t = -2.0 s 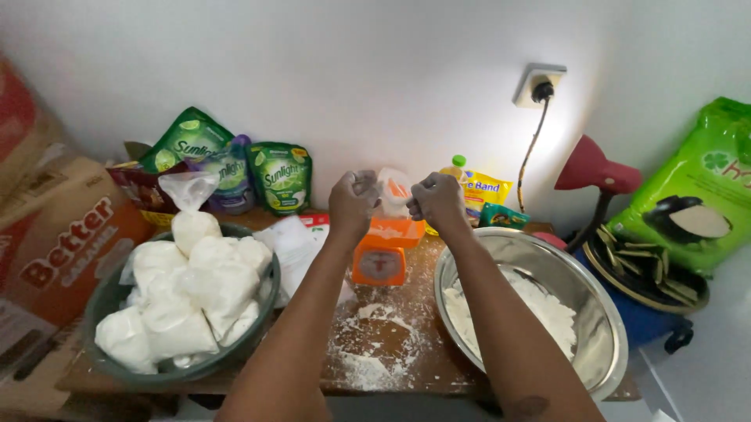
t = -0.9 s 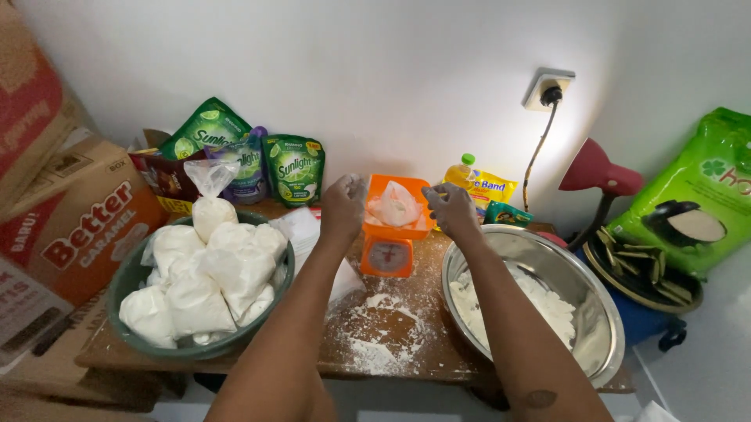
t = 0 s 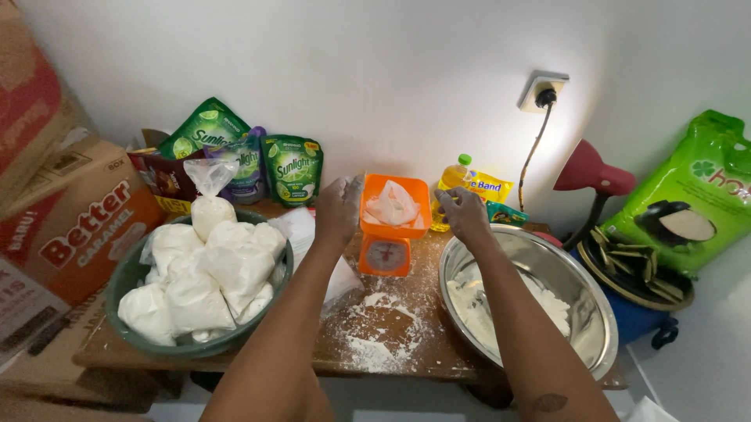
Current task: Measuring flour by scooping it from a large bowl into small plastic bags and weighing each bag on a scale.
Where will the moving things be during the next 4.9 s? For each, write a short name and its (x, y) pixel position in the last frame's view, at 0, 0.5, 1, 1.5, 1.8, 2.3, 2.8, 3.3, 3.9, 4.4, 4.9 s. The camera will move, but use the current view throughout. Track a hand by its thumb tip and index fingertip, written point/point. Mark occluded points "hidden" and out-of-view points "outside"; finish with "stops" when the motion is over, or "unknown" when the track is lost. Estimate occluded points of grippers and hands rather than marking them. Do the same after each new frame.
small clear plastic bag of flour: (391, 205) (391, 205) (391, 205) (395, 201) (399, 200) (472, 240) (492, 277) (486, 273) (487, 270) (494, 277) (497, 282)
metal scoop: hidden hidden hidden (516, 302) (516, 302) (516, 302) (515, 310) (541, 298) (496, 317) (573, 302) (573, 319)
left hand: (363, 178)/(359, 188) (366, 181)/(362, 191) (373, 184)/(369, 192) (399, 199)/(377, 190) (388, 189)/(388, 189) (458, 227)/(448, 221) (484, 260)/(478, 263) (479, 260)/(473, 263) (484, 250)/(477, 259) (489, 258)/(482, 266) (491, 264)/(484, 270)
right hand: (436, 192)/(440, 197) (431, 193)/(435, 196) (431, 194)/(432, 197) (401, 206)/(406, 198) (409, 192)/(410, 195) (496, 236)/(495, 238) (537, 329)/(536, 326) (559, 316)/(565, 314) (520, 338)/(516, 325) (602, 322)/(593, 320) (597, 326)/(599, 334)

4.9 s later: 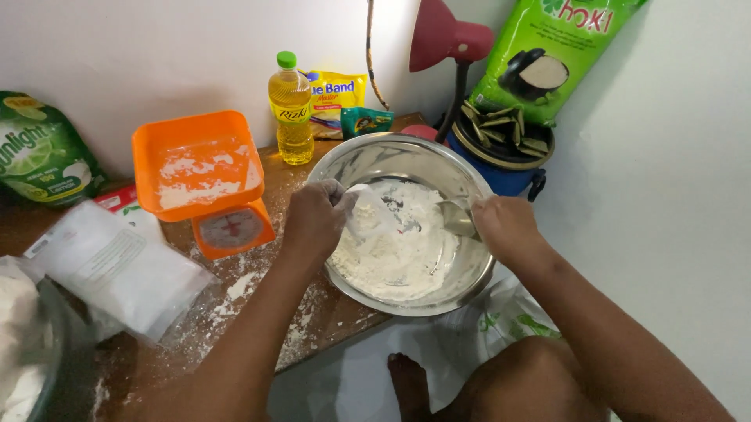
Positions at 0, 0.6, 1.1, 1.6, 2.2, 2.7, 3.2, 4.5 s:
small clear plastic bag of flour: (368, 216) (383, 228) (391, 234) (391, 240) (369, 209) (357, 191) (363, 222) (365, 225)
metal scoop: (458, 218) (444, 236) (480, 213) (447, 228) (421, 267) (367, 232) (457, 239) (409, 218)
left hand: (356, 196)/(351, 205) (371, 210)/(366, 220) (379, 216)/(370, 225) (381, 227)/(375, 231) (356, 187)/(353, 198) (337, 169)/(336, 181) (353, 203)/(349, 211) (354, 209)/(352, 209)
right hand: (481, 215)/(484, 222) (473, 241)/(473, 237) (512, 238)/(512, 224) (475, 249)/(475, 239) (454, 268)/(458, 261) (396, 239)/(398, 236) (492, 232)/(494, 229) (448, 212)/(448, 209)

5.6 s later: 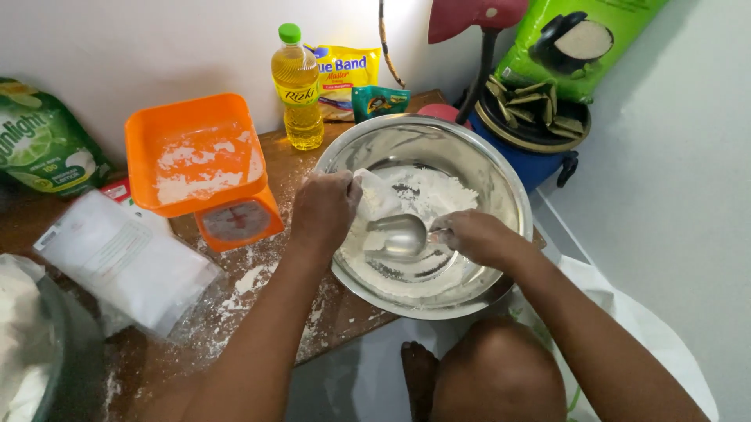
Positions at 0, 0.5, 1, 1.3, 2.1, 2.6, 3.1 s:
metal scoop: (397, 238) (394, 244) (418, 202) (415, 201) (386, 229) (466, 203) (441, 186)
left hand: (355, 179)/(352, 193) (359, 185)/(351, 195) (363, 193)/(358, 201) (361, 191)/(358, 197) (355, 171)/(345, 189) stops
right hand: (440, 234)/(435, 232) (434, 237)/(439, 254) (464, 198)/(464, 199) (454, 208)/(459, 193) (420, 237)/(417, 229) (503, 202)/(507, 195) (472, 184)/(474, 196)

